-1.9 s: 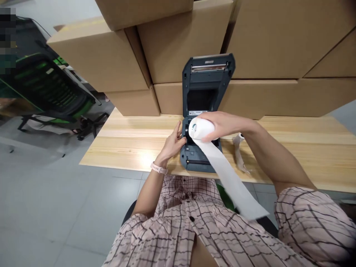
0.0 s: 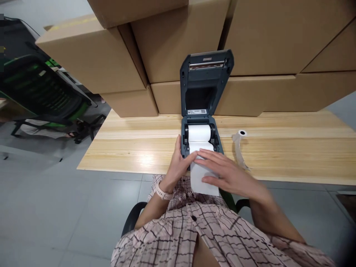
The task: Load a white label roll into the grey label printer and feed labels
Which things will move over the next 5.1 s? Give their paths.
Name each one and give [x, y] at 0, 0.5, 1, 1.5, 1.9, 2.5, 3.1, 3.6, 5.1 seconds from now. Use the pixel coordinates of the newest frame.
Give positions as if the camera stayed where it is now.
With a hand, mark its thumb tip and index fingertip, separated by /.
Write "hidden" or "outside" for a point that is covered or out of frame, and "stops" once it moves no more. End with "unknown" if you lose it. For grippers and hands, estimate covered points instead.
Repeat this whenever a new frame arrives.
grey label printer: [200, 121] [201, 121] [203, 139] [203, 139] [203, 140] [202, 143] [204, 139] [204, 139] [201, 118]
left hand: [196, 149]/[180, 132] [197, 161]/[177, 141] [194, 166]/[175, 140] [194, 151]/[182, 133] [194, 154]/[184, 137] [207, 183]/[203, 189] [175, 157]/[178, 147] [185, 163]/[180, 143] [188, 139]/[183, 120]
right hand: [203, 180]/[191, 162] [236, 32]/[212, 47] [218, 152]/[206, 146] [216, 156]/[221, 136] [215, 157]/[225, 135] [214, 156]/[204, 148] [234, 163]/[228, 139] unknown

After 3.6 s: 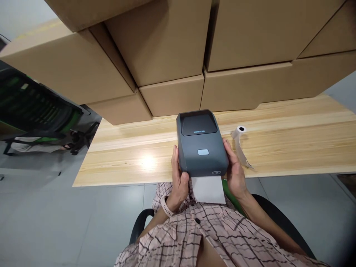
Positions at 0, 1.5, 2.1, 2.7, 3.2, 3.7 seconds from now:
grey label printer: [201, 143] [196, 119] [195, 121] stops
large white label roll: hidden [193, 135] [210, 133] [223, 114] [222, 120] [222, 120]
small white paper roll: [240, 132] [240, 132] [240, 132] [240, 132] [240, 132] [250, 146]
left hand: [185, 172]/[177, 149] [186, 143]/[178, 123] [182, 144]/[177, 123] stops

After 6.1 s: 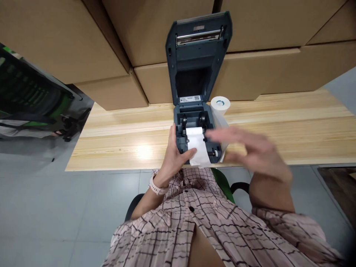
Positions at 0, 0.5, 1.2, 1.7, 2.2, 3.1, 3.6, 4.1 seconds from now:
grey label printer: [194, 109] [196, 111] [197, 131] [197, 131] [197, 132] [198, 132] [200, 122] [194, 110]
left hand: [197, 148]/[175, 121] [197, 160]/[165, 137] [190, 154]/[165, 130] [191, 156]/[173, 134] [209, 167]/[210, 174] [198, 165]/[166, 142] [199, 163]/[169, 139] [199, 162]/[169, 140]
right hand: [216, 157]/[205, 141] [244, 32]/[217, 33] [214, 154]/[204, 141] [216, 153]/[205, 143] [216, 152]/[203, 143] [209, 158]/[209, 133] [240, 122]/[234, 66] outside

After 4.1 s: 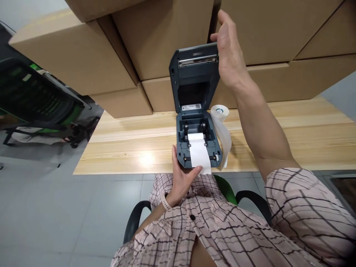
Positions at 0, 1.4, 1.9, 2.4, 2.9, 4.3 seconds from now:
large white label roll: [219, 115] [219, 115] [219, 115] [219, 115] [235, 102] [194, 129]
small white paper roll: [195, 137] [201, 137] [244, 133] stops
left hand: [201, 165]/[172, 144] [182, 138]/[181, 114] [183, 136]/[181, 117] unknown
right hand: [221, 22]/[213, 12] [203, 139]/[193, 133] [250, 139]/[248, 126] [231, 125]/[227, 106] [231, 109]/[214, 103] [190, 172]/[189, 151]

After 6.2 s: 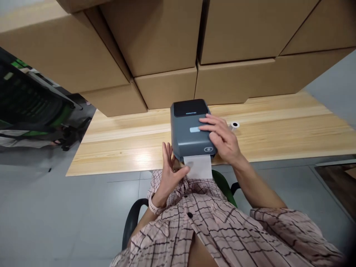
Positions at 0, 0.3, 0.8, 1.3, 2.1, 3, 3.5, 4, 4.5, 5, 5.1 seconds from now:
grey label printer: [192, 128] [192, 129] [192, 129] [193, 129] [191, 128] [193, 112] [189, 108] [189, 108] [190, 109] stops
large white label roll: hidden hidden hidden hidden hidden [189, 121] [189, 121] [187, 123] [228, 106] [213, 109] [214, 110]
right hand: [213, 129]/[199, 125] [207, 139]/[214, 117] [207, 142]/[213, 121] [207, 142]/[210, 122] [197, 151]/[191, 138] [235, 117]/[223, 83] [201, 51]/[211, 24] [184, 130]/[181, 119] [228, 121]/[212, 84] [210, 115]/[205, 97] [217, 113]/[214, 94]

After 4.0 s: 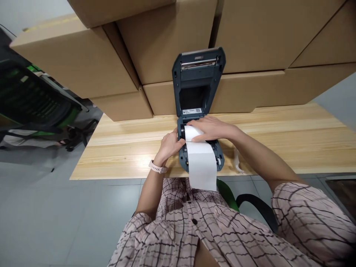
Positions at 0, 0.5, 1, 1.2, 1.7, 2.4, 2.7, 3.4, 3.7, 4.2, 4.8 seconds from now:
large white label roll: [194, 133] [240, 122] [221, 121] stops
small white paper roll: [241, 137] [241, 137] [241, 137] [241, 137] [235, 139] [199, 141] [195, 142] [195, 141] [197, 141] stops
left hand: [181, 140]/[184, 132] [182, 141]/[185, 133] [182, 141]/[184, 132] [181, 141]/[183, 131] [182, 141]/[184, 131] [182, 141]/[183, 129] [182, 140]/[180, 127] [186, 137]/[181, 127] [187, 137]/[180, 127] [196, 152]/[190, 130] [201, 160]/[199, 136]
right hand: [191, 140]/[188, 128] [239, 135]/[222, 98] [217, 126]/[212, 108] [225, 125]/[221, 105] [227, 138]/[224, 132] [206, 146]/[199, 139] [196, 144]/[188, 140] [202, 169]/[191, 161] [204, 170]/[193, 162] [204, 169]/[194, 163] [210, 161]/[201, 160]

